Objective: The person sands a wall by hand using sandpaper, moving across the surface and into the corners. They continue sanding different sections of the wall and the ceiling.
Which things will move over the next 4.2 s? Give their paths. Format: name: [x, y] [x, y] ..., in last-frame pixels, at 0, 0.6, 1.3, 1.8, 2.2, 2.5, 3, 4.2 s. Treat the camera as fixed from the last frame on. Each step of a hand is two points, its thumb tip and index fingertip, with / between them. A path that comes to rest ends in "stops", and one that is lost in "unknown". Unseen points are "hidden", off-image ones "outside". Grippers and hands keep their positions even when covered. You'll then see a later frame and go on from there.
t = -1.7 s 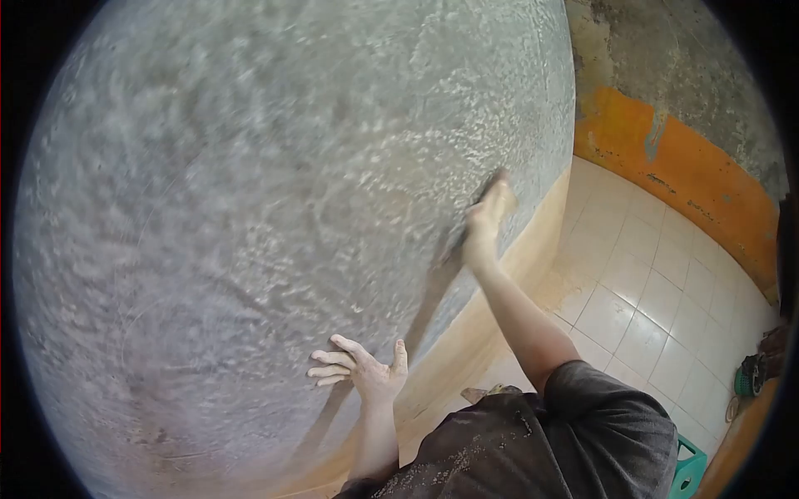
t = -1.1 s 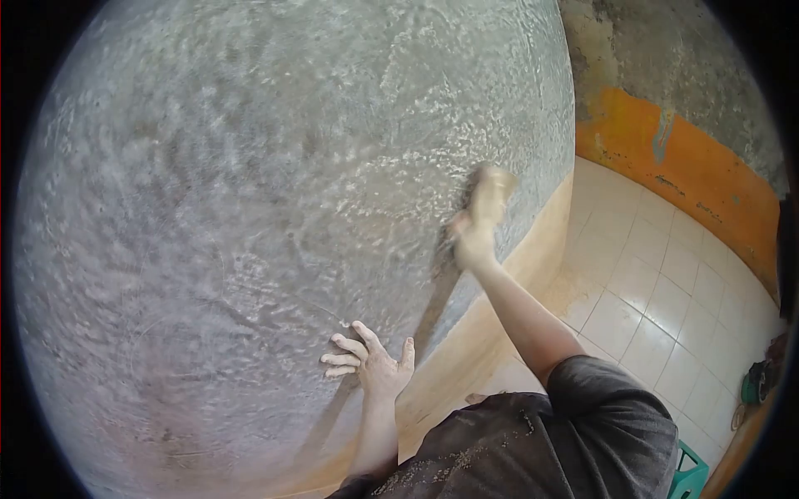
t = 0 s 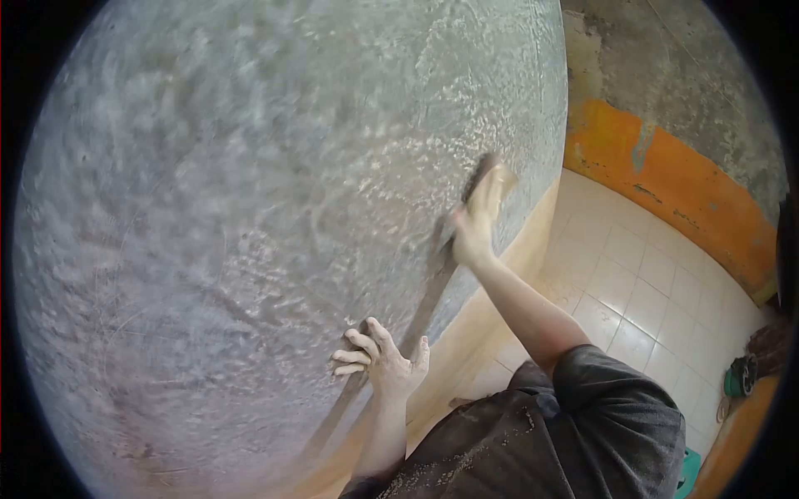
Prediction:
piece of reddish-brown sandpaper: [486, 183] [498, 109] [488, 95] [556, 106] [545, 132] [570, 103] [549, 120] [543, 177]
left hand: [422, 337]/[365, 319] [484, 231]/[434, 210] [444, 198]/[393, 165] [494, 210]/[456, 173] [516, 203]/[492, 166] [518, 200]/[491, 167] [524, 203]/[499, 171] [530, 253]/[512, 220]
right hand: [437, 227]/[464, 181] [501, 151]/[484, 112] [500, 115]/[483, 75] [527, 131]/[539, 104] [536, 153]/[540, 125] [556, 114]/[563, 103] [546, 133]/[554, 115] [538, 181]/[545, 171]

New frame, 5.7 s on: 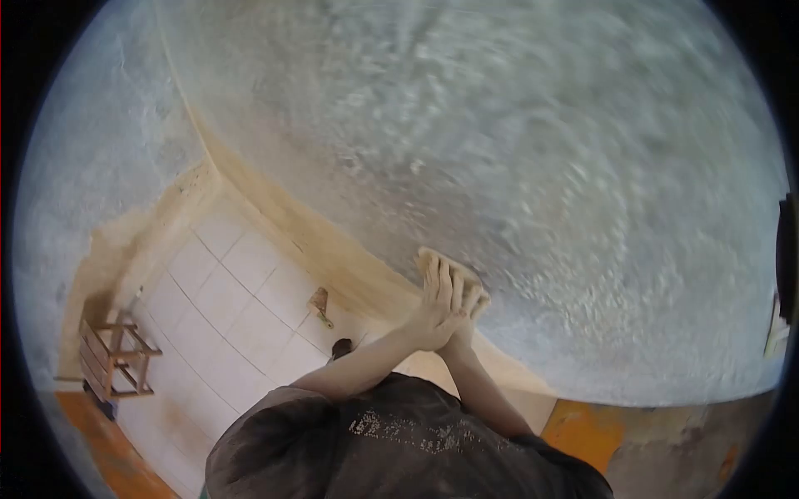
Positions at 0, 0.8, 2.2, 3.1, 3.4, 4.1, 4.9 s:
piece of reddish-brown sandpaper: [452, 278] [333, 223] [330, 208] [323, 208] [282, 187] [260, 155] [224, 136]
left hand: [462, 309]/[443, 263] [348, 224]/[341, 217] [337, 211]/[320, 203] [343, 212]/[322, 198] [298, 186]/[293, 184] [270, 151]/[256, 147] [233, 126]/[228, 134]
right hand: [431, 306]/[446, 276] [394, 265]/[384, 242] [317, 216]/[320, 212] [325, 213]/[323, 203] [315, 211]/[313, 203] [236, 136]/[244, 143] [228, 125]/[236, 139]

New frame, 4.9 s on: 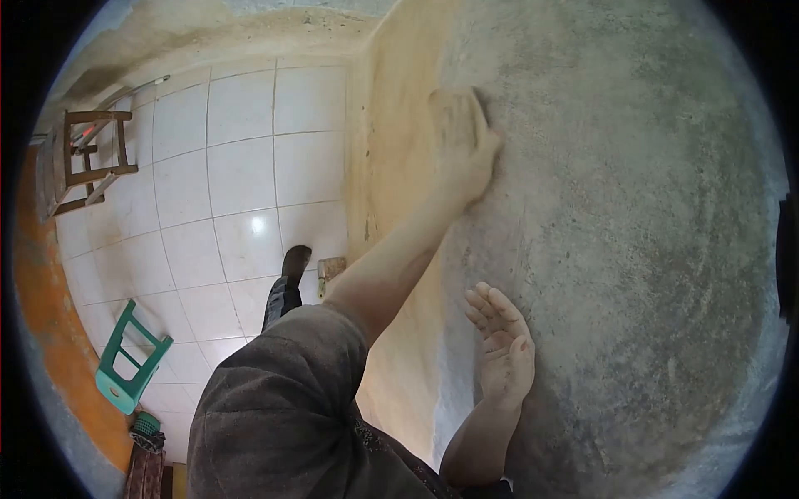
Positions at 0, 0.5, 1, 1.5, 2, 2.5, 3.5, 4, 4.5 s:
piece of reddish-brown sandpaper: [457, 121] [473, 140] [486, 132] [500, 145] [479, 144] [477, 82] outside outside outside
left hand: [490, 147]/[462, 117] [494, 175]/[470, 132] [510, 187]/[495, 132] [512, 193]/[498, 134] [504, 183]/[492, 129] [503, 113]/[485, 73] outside outside outside
right hand: [523, 342]/[490, 294] [526, 323]/[510, 270] [558, 285]/[551, 232] [598, 292]/[587, 222] [588, 256]/[564, 191] [601, 128]/[550, 98] [561, 4]/[538, 14] outside outside

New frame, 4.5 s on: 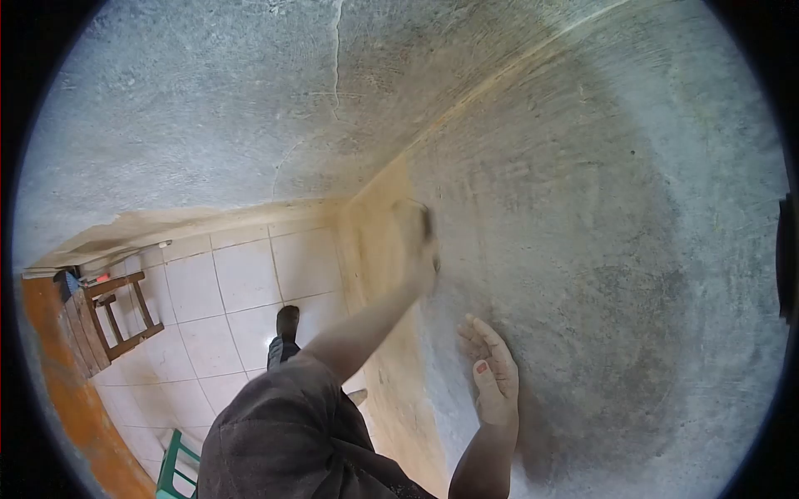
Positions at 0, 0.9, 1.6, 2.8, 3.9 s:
piece of reddish-brown sandpaper: [416, 223] [406, 231] [421, 187] [411, 216] [532, 423]
left hand: [440, 237]/[426, 207] [434, 223]/[419, 197] [444, 213]/[432, 184] [446, 219]/[430, 200] [529, 417]/[532, 346]
right hand: [478, 364]/[476, 321] [472, 342]/[469, 305] [483, 298]/[471, 257] [545, 346]/[504, 273] [506, 481]/[513, 386]

